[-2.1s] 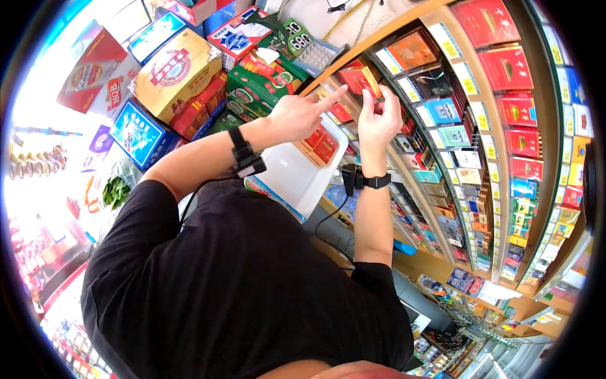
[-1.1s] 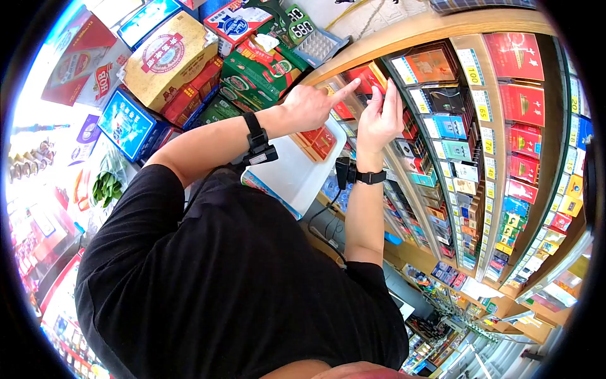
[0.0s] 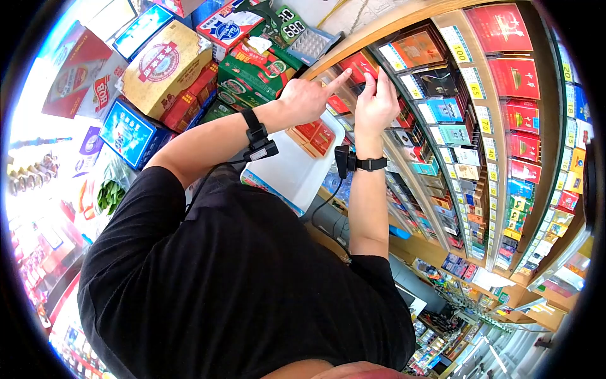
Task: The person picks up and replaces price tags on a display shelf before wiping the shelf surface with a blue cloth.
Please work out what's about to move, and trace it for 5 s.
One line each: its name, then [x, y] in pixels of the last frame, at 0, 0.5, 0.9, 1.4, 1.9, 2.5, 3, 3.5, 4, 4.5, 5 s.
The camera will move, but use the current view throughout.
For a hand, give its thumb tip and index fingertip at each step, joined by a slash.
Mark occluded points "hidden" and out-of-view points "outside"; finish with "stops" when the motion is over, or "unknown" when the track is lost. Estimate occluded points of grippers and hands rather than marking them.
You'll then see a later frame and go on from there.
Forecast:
red cigarette pack: [308, 128] [308, 128] [308, 128] [308, 128] [307, 127] [320, 131] [343, 124] [367, 78] [361, 72] stops
left hand: [321, 98]/[348, 66] [315, 101]/[344, 67] [312, 108]/[329, 78] [276, 122]/[277, 111] [271, 124]/[272, 114] [307, 128]/[303, 127] [309, 125]/[311, 101] [326, 111]/[351, 75] [321, 105]/[347, 70] stops
right hand: [368, 71]/[381, 63] [356, 76]/[373, 58] [356, 89]/[368, 69] [299, 137]/[317, 122] [298, 143]/[315, 119] [299, 150]/[326, 108] [338, 124]/[350, 117] [365, 78]/[379, 75] [364, 73]/[378, 67] stops

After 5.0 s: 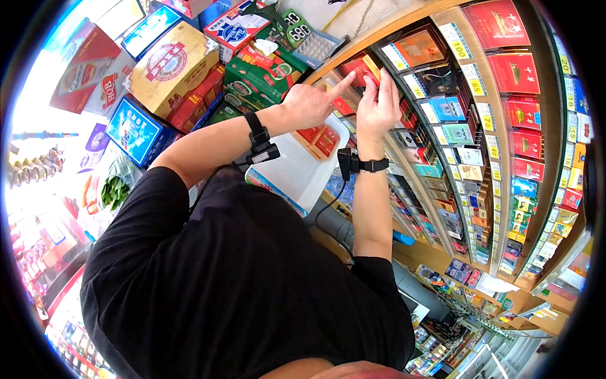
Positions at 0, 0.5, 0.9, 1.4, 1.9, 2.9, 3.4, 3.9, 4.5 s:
left hand: [328, 107]/[352, 71] [329, 106]/[348, 71] [326, 106]/[351, 72] [331, 103]/[352, 69] [329, 102]/[351, 67] [315, 108]/[332, 74] [307, 122]/[321, 94] [301, 123]/[311, 98] [299, 125]/[304, 107]
right hand: [368, 73]/[382, 66] [367, 72]/[380, 64] [369, 75]/[383, 68] [368, 73]/[381, 63] [368, 66]/[381, 63] [389, 134]/[396, 128] [426, 156]/[434, 151] [421, 153]/[431, 146] [409, 164]/[415, 158]

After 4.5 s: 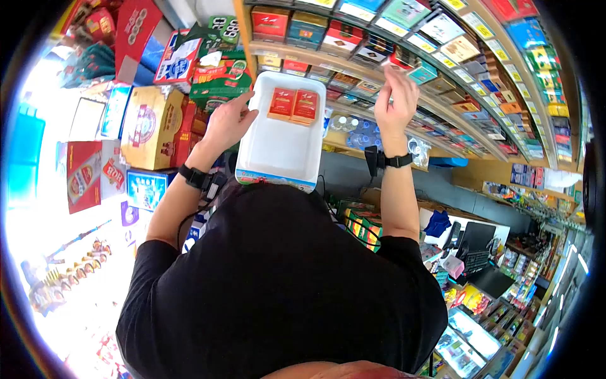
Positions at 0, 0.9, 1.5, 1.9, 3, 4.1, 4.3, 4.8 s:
red cigarette pack: [305, 105] [300, 106] [283, 92] [280, 76] [264, 26] [261, 25] [263, 24] [269, 22]
left hand: [257, 109]/[254, 90] [252, 118]/[251, 104] [282, 105]/[280, 107] [266, 90]/[260, 82] [263, 76]/[268, 33] [266, 77]/[268, 31] stops
right hand: [387, 81]/[387, 69] [297, 122]/[307, 95] [277, 115]/[280, 68] [281, 79]/[287, 58] [268, 25]/[271, 6] [264, 23]/[265, 6] [267, 22]/[267, 3] [274, 27]/[278, 6]

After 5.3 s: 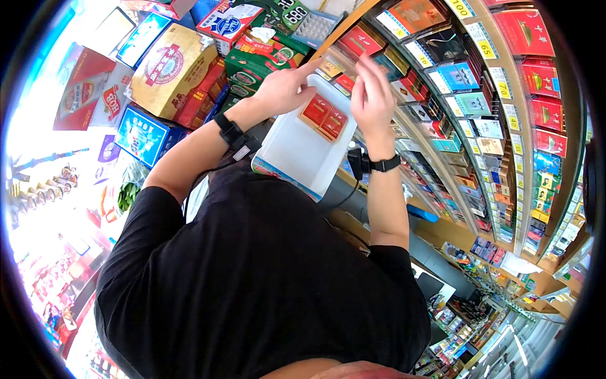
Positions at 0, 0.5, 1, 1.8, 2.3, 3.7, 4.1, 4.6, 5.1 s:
red cigarette pack: [332, 123] [332, 123] [328, 124] [336, 115] [367, 66] [362, 43] stops
left hand: [312, 88]/[319, 57] [285, 107]/[286, 96] [285, 110]/[284, 99] [319, 122]/[316, 120] [322, 98]/[336, 56] [329, 85]/[352, 47] [328, 87]/[350, 47] [326, 85]/[347, 45] [294, 93]/[302, 60]
right hand: [358, 74]/[361, 58] [319, 127]/[336, 112] [320, 133]/[335, 113] [323, 123]/[349, 96] [367, 71]/[386, 63] [363, 45]/[382, 34] [364, 42]/[383, 30] [361, 48]/[380, 32] [334, 104]/[335, 96]

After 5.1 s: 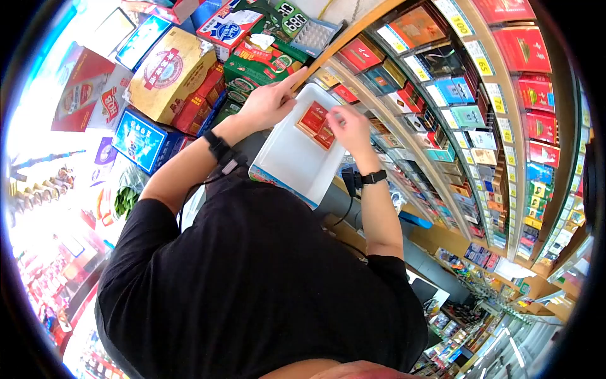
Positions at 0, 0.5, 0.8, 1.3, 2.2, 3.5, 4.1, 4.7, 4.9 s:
red cigarette pack: [312, 117] [310, 117] [308, 119] [322, 123] [362, 94] [361, 55] stops
left hand: [293, 103]/[302, 70] [275, 124]/[278, 111] [278, 126]/[282, 113] [315, 124]/[310, 128] [319, 120]/[328, 80] [334, 94]/[348, 53] [337, 99]/[347, 54] [334, 98]/[346, 54] [334, 96]/[344, 54]
right hand: [332, 114]/[333, 106] [302, 130]/[321, 108] [301, 133]/[318, 109] [311, 146]/[327, 103] [369, 96]/[380, 85] [368, 58]/[380, 47] [365, 58]/[376, 46] stops

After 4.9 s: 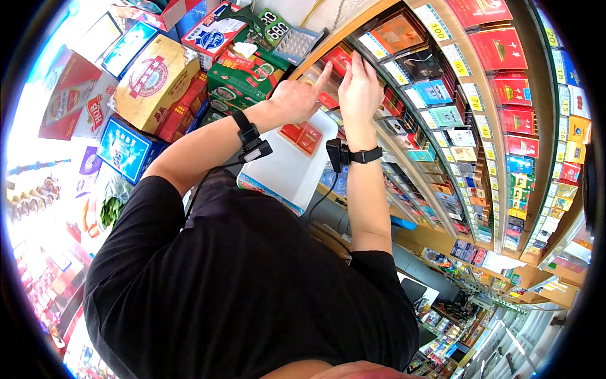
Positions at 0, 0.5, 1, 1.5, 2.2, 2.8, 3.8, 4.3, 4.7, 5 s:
red cigarette pack: [309, 139] [309, 139] [309, 139] [309, 139] [308, 138] [318, 121] [341, 65] stops
left hand: [316, 102]/[326, 61] [305, 104]/[317, 61] [274, 110]/[278, 87] [266, 127]/[266, 114] [265, 130]/[264, 116] [304, 130]/[296, 129] [307, 106]/[328, 66] [310, 102]/[331, 63] stops
right hand: [347, 64]/[356, 50] [336, 72]/[354, 49] [324, 133]/[328, 123] [302, 152]/[315, 131] [303, 154]/[318, 132] [313, 129]/[329, 109] [341, 68]/[357, 57] [344, 64]/[356, 52] [344, 63]/[362, 51] [341, 62]/[357, 49]

